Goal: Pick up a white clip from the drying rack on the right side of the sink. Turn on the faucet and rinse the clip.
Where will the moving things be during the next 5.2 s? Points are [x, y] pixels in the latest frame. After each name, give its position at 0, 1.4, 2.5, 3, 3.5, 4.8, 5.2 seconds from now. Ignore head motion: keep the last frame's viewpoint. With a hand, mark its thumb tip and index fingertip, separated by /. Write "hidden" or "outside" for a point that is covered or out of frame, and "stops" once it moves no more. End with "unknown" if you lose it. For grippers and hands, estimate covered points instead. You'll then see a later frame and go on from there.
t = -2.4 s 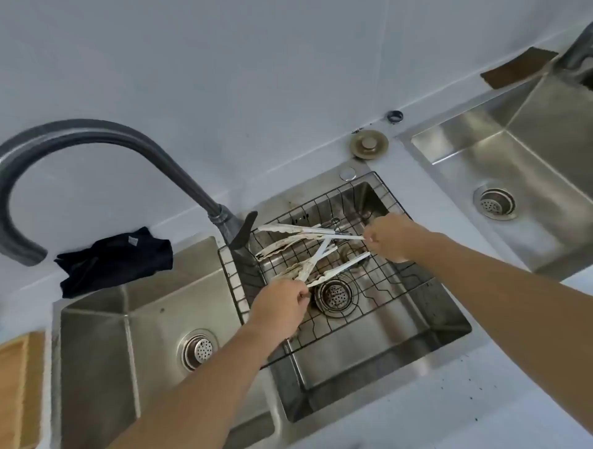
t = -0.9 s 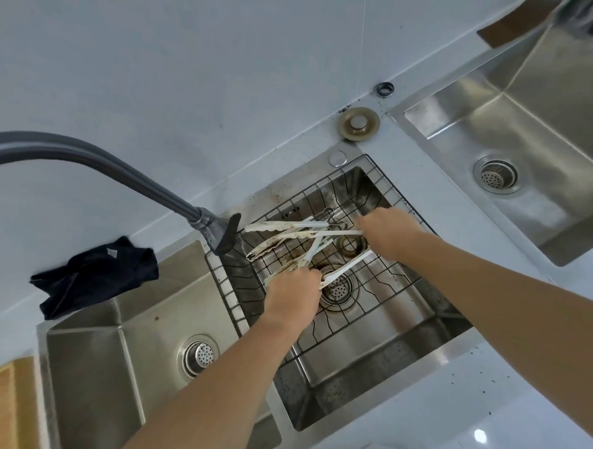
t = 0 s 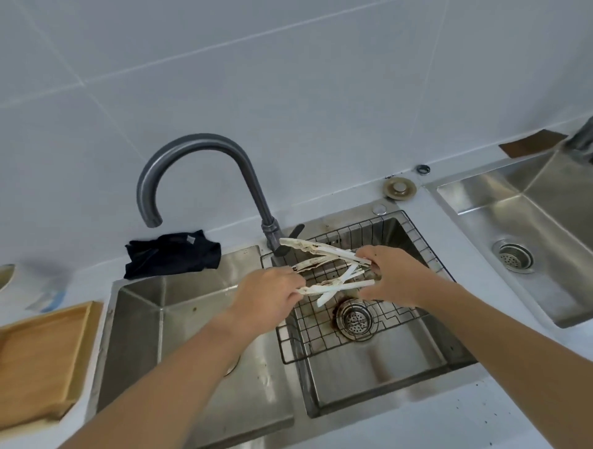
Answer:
white plastic tongs: [335, 268] [164, 320] [182, 307] [184, 308] [178, 315] [173, 320] [188, 300]
left hand: [305, 284]/[306, 284] [159, 316]/[171, 315] [178, 299]/[184, 298] [179, 300]/[186, 299] [173, 306]/[180, 306] [167, 313]/[175, 312] [184, 291]/[188, 292]
right hand: [357, 293]/[354, 252] [172, 331]/[174, 342] [277, 225]/[285, 207] [292, 227]/[295, 228] [293, 229]/[296, 230] [292, 234]/[295, 238] [228, 255]/[233, 250]

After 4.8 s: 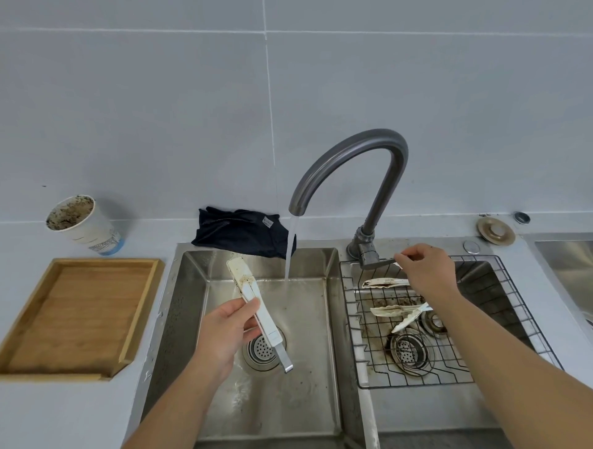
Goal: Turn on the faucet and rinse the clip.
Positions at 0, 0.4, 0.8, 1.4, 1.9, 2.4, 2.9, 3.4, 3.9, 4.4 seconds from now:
white plastic tongs: [260, 311] [280, 294] [297, 284] [296, 280] [294, 276] [294, 278] [288, 271] [276, 271] [269, 271] [299, 273]
left hand: [256, 302]/[262, 302] [278, 283]/[281, 285] [293, 274]/[297, 278] [294, 271]/[273, 256] [302, 270]/[271, 251] [294, 262]/[273, 254] [307, 262]/[278, 253] [269, 255]/[251, 251] [252, 256]/[246, 255] [292, 257]/[279, 252]
right hand: [397, 254]/[398, 258] [342, 260]/[341, 254] [302, 278]/[295, 288] [309, 282]/[314, 301] [304, 277]/[300, 287] [303, 279]/[299, 284] [299, 279]/[299, 272] [281, 273]/[280, 262] [280, 270]/[281, 264] [305, 277]/[304, 269]

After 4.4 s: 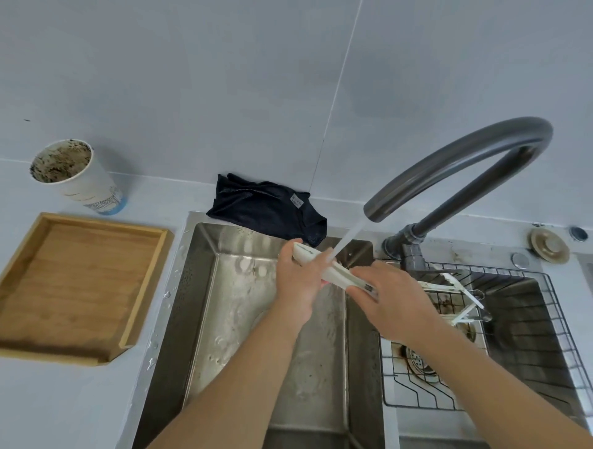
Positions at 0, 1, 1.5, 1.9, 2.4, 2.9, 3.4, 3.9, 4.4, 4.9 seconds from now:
white plastic tongs: [336, 272] [335, 282] [328, 272] [345, 271] [322, 253] [305, 242] [344, 260] [346, 277] [356, 280] [361, 287]
left hand: [329, 251]/[311, 241] [339, 245]/[304, 228] [313, 239]/[307, 239] [337, 267]/[315, 239] [301, 259]/[286, 234] [286, 247]/[263, 218] [332, 269]/[309, 240] [306, 257]/[312, 262] [310, 254]/[321, 264] [313, 259]/[323, 246]
right hand: [347, 282]/[343, 269] [350, 286]/[342, 308] [342, 287]/[338, 294] [351, 295]/[361, 262] [344, 271]/[343, 241] [325, 260]/[321, 261] [357, 283]/[358, 283] [356, 325]/[353, 319] [365, 328]/[363, 324] [370, 304]/[370, 323]

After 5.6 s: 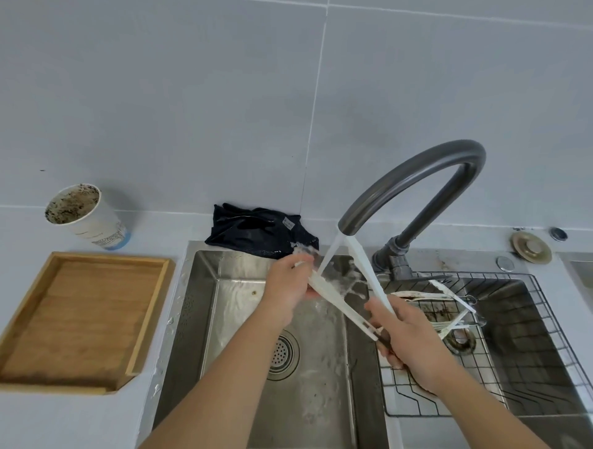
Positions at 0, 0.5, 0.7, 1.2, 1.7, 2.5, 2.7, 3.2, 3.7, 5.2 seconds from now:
white plastic tongs: [354, 296] [358, 286] [355, 286] [320, 276] [312, 268] [345, 289] [347, 290] [343, 292] [337, 303] [298, 369]
left hand: [307, 269]/[314, 259] [312, 257]/[318, 258] [313, 257]/[320, 260] [288, 246]/[301, 243] [315, 281]/[304, 260] [312, 261]/[318, 248] [333, 270]/[317, 245] [304, 254]/[305, 259] [304, 274]/[311, 268] [279, 363]/[286, 362]
right hand: [368, 297]/[363, 311] [381, 286]/[379, 275] [358, 307]/[369, 283] [338, 286]/[325, 289] [328, 267]/[317, 300] [364, 289]/[338, 307] [363, 289]/[333, 304] [335, 318]/[355, 280] [343, 325]/[338, 301] [315, 381]/[312, 391]

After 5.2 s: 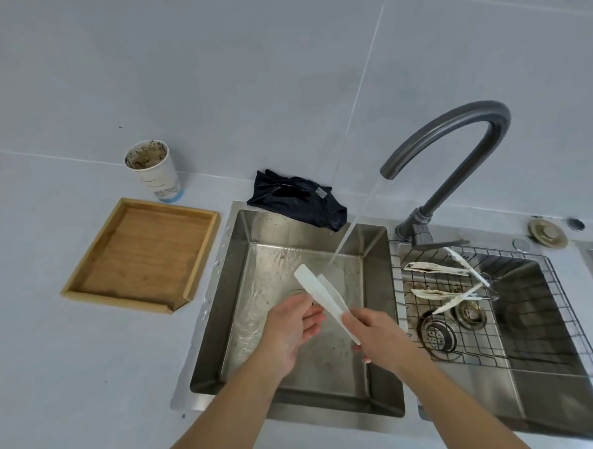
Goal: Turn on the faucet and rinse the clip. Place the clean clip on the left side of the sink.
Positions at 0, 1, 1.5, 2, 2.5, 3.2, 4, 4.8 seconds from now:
white plastic tongs: [330, 302] [277, 327] [267, 333] stops
left hand: [313, 296]/[319, 296] [260, 313]/[267, 308] [251, 315]/[256, 311] [246, 313]/[257, 318] [252, 309]/[258, 319] [246, 299]/[260, 309] [330, 274]/[341, 281] [441, 291]/[440, 294]
right hand: [344, 312]/[340, 322] [277, 336]/[283, 325] [271, 330]/[274, 326] [286, 320]/[271, 331] [294, 320]/[285, 335] [350, 313]/[328, 315] [467, 294]/[436, 293] [562, 301]/[530, 300]

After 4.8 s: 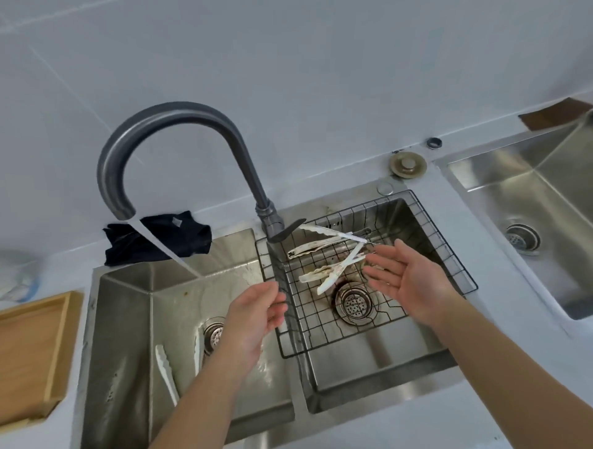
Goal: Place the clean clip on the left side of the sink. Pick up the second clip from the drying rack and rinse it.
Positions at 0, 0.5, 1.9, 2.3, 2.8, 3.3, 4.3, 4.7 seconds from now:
white plastic tongs: [338, 250] [341, 249] [360, 264] [371, 260] [358, 253] [332, 252] [272, 272] [231, 283]
white plastic tongs: [319, 259] [319, 259] [327, 258] [330, 262] [331, 256] [334, 251] stops
left hand: [276, 286]/[282, 287] [317, 286]/[314, 281] [313, 284]/[315, 287] [312, 294]/[317, 293] [326, 291]/[323, 282] [337, 274]/[337, 265] [269, 284]/[275, 269] [223, 291]/[235, 284]
right hand: [396, 242]/[375, 251] [381, 245]/[378, 240] [406, 244]/[399, 249] [421, 246]/[411, 249] [407, 262]/[403, 263] [377, 298]/[374, 294] [291, 298]/[280, 308] [231, 306]/[238, 318]

